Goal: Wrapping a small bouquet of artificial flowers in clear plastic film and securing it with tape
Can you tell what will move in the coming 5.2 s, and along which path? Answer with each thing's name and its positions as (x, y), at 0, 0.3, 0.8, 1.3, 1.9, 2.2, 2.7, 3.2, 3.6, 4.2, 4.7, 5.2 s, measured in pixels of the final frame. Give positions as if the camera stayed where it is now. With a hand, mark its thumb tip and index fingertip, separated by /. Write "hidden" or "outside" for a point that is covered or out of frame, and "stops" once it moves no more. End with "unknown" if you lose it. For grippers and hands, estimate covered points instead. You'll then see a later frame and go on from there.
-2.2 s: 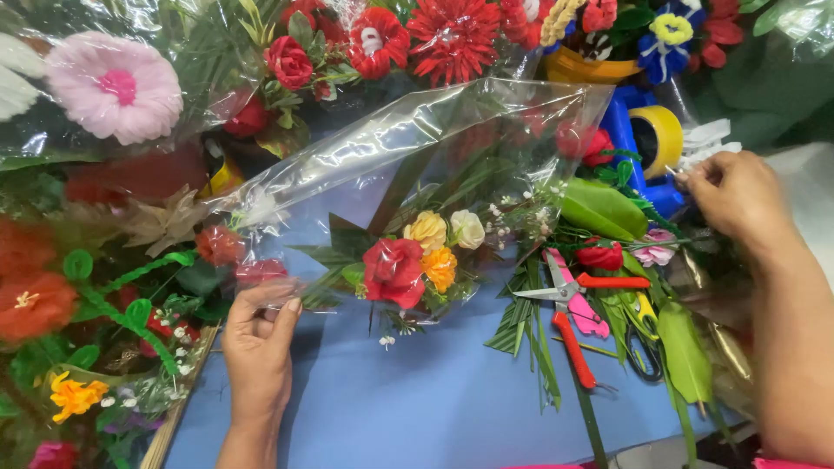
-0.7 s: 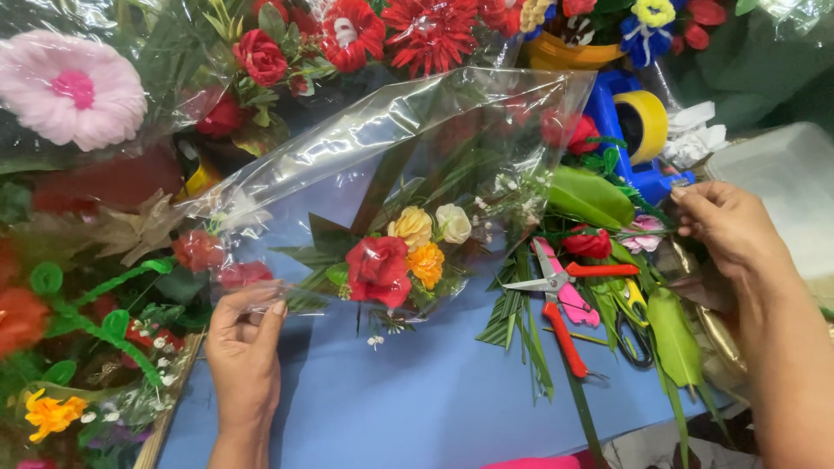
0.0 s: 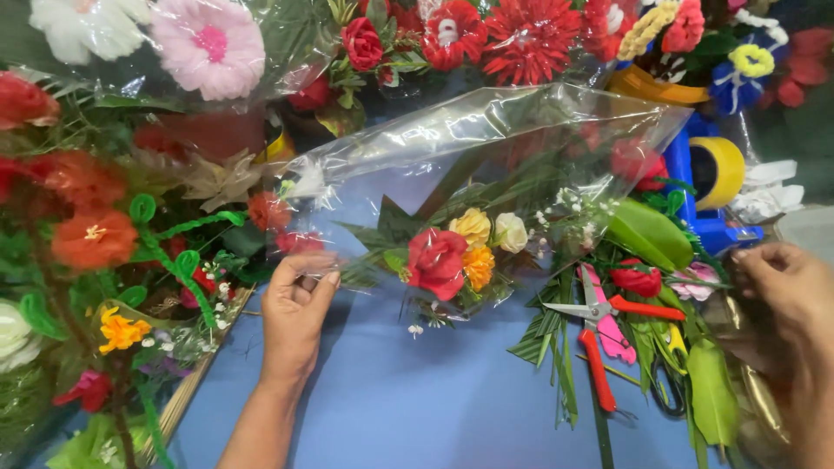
strip of clear tape: (734, 255) (768, 249) (435, 398) (359, 379) (327, 364) (320, 343) (330, 309) (332, 295) (330, 291) (323, 289) hidden hidden
left hand: (335, 276)/(327, 265) (338, 275)/(330, 264) (337, 272)/(328, 263) (336, 270)/(331, 260) (333, 270)/(328, 259) (329, 272)/(328, 259) (326, 275)/(325, 259) (317, 293)/(320, 267) (330, 289)/(334, 298) (318, 284)/(317, 300) (298, 280)/(302, 296) (309, 291)/(313, 300)
right hand: (736, 250)/(743, 259) (772, 248)/(770, 253) (444, 407)/(437, 404) (371, 389)/(363, 382) (339, 383)/(335, 385) (352, 371)/(325, 345) (354, 351)/(331, 315) (355, 352)/(339, 302) (353, 352)/(337, 301) (345, 354)/(330, 301) (345, 355)/(331, 307) (348, 351)/(355, 300)

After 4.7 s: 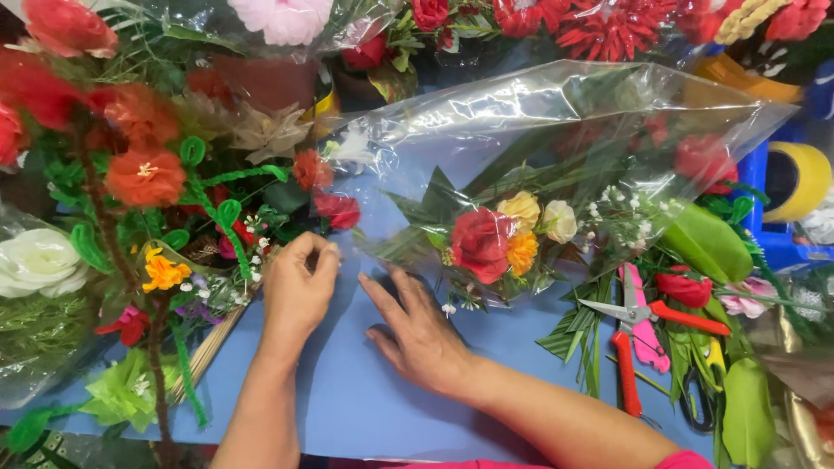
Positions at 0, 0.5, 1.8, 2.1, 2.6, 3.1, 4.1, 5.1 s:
left hand: (331, 248)/(332, 264) (341, 260)/(344, 269) (364, 248)/(373, 249) (364, 250)/(375, 249) (348, 247)/(359, 248) (345, 244)/(354, 245) (362, 249)/(373, 243) (369, 247)/(383, 246)
right hand: (370, 329)/(363, 280) (374, 326)/(386, 275) (370, 322)/(385, 263) stops

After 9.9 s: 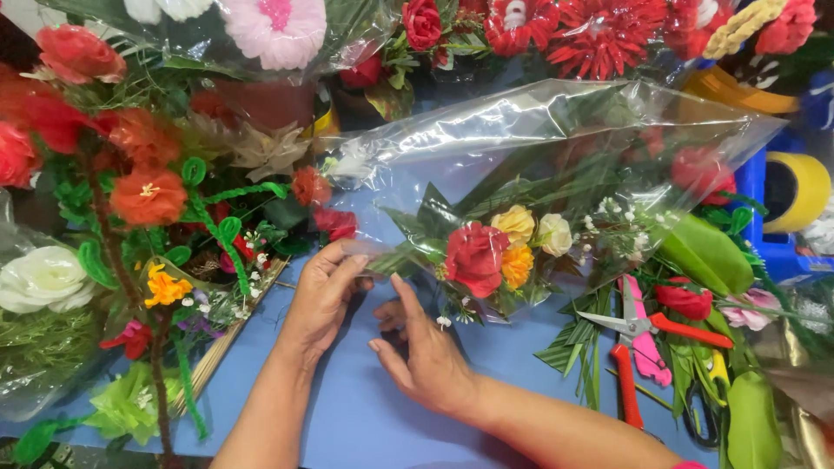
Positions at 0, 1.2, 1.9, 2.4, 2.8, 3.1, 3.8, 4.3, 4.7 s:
left hand: (367, 258)/(378, 254) (371, 269)/(383, 260) (369, 266)/(378, 257) (368, 270)/(382, 259) (350, 272)/(381, 264) (375, 273)/(386, 260) (374, 266)/(377, 262) (367, 258)/(375, 261) (369, 256)/(373, 253)

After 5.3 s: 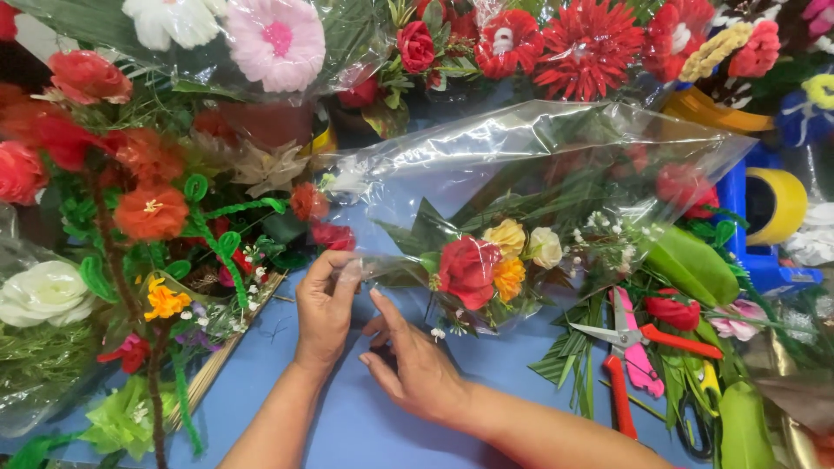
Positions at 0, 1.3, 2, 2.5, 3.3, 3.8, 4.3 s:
left hand: (357, 265)/(363, 266) (363, 268)/(362, 274) (368, 269)/(363, 278) (368, 271)/(367, 274) (357, 277)/(379, 261) (409, 320)/(388, 261) (402, 293)/(389, 269)
right hand: (366, 359)/(376, 295) (366, 360)/(373, 301) (382, 381)/(377, 335) (469, 396)/(465, 382) (555, 352)/(552, 341) (553, 335)/(560, 311) (544, 325)/(556, 290)

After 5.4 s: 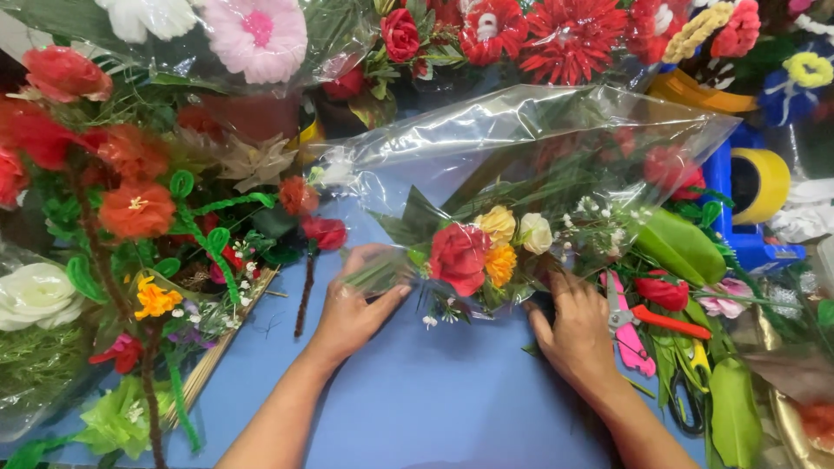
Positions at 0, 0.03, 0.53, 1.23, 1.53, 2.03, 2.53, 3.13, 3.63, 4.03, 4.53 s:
left hand: (405, 286)/(394, 254) (405, 285)/(394, 253) (407, 274)/(400, 266) (397, 267)/(406, 295) (407, 269)/(408, 289) (406, 263)/(400, 280) (408, 264)/(401, 274) (406, 264)/(402, 264) (399, 274)/(399, 277) (403, 272)/(403, 274) (401, 277)/(400, 285)
right hand: (530, 309)/(549, 271) (529, 309)/(549, 270) (527, 305)/(549, 272) (526, 304)/(548, 274) (526, 303)/(547, 273) (525, 303)/(550, 276) (520, 304)/(541, 278) (511, 304)/(536, 273) stops

